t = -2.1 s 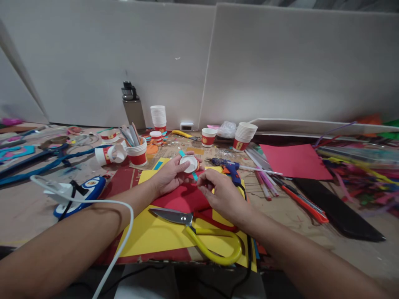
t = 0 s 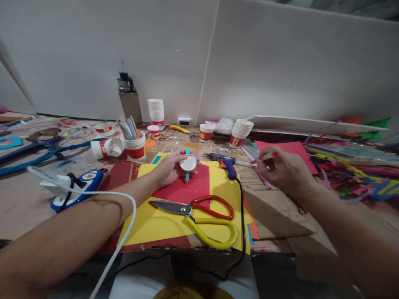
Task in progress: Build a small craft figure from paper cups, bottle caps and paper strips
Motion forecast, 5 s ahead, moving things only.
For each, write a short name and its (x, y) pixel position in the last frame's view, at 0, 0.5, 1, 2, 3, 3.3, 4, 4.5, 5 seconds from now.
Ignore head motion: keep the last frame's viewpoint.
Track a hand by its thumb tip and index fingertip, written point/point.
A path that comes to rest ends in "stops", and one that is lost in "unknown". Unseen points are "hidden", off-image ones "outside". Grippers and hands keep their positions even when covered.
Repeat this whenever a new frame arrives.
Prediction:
red and white pen: (268, 157) (213, 162) stops
left hand: (189, 157)/(191, 152) (193, 159)/(194, 154) (193, 154)/(196, 155) (195, 156)/(199, 155) stops
right hand: (256, 160)/(258, 159) (199, 157)/(203, 154) (200, 158)/(201, 154) stops

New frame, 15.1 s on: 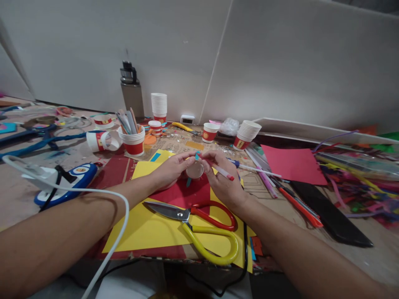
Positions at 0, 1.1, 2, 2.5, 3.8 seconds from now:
red and white pen: (219, 169) (221, 167) (221, 167) (221, 167) (266, 197)
left hand: (197, 158)/(202, 155) (197, 158)/(203, 154) (198, 158)/(203, 153) (197, 157)/(203, 153) (191, 153)/(197, 153)
right hand: (202, 162)/(202, 158) (204, 160)/(204, 157) (206, 159)/(205, 157) (205, 159)/(205, 157) (257, 186)/(249, 182)

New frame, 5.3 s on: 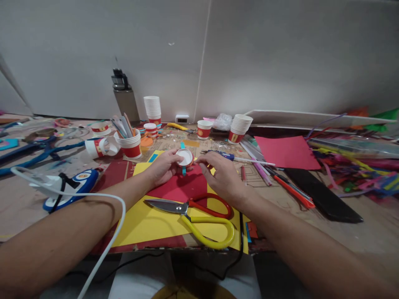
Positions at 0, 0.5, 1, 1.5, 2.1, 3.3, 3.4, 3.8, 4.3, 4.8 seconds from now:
small paper cup with teal strips: (184, 159) (186, 162) (185, 167) stops
orange paper strip: hidden hidden hidden hidden hidden (183, 148) (179, 145) (175, 148) (193, 156) (194, 163)
left hand: (186, 160)/(188, 152) (190, 161)/(189, 154) (181, 154)/(180, 151) unknown
right hand: (201, 165)/(195, 165) (202, 166)/(195, 167) (201, 164)/(195, 162) (155, 134)/(152, 135) (132, 130)/(131, 132) (188, 163)/(184, 164) (187, 168)/(183, 169) (182, 178)/(180, 183) (199, 153)/(199, 154) (199, 152)/(205, 150)

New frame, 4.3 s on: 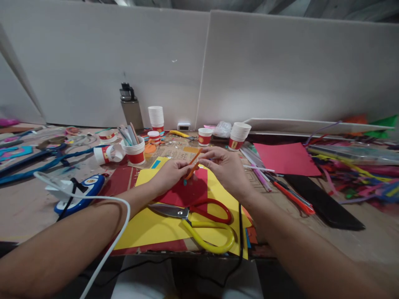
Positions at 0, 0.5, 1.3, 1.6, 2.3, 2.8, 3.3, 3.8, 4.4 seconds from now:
left hand: (196, 166)/(198, 176) (195, 161)/(203, 169) (200, 166)/(198, 174) (200, 167)/(198, 175) stops

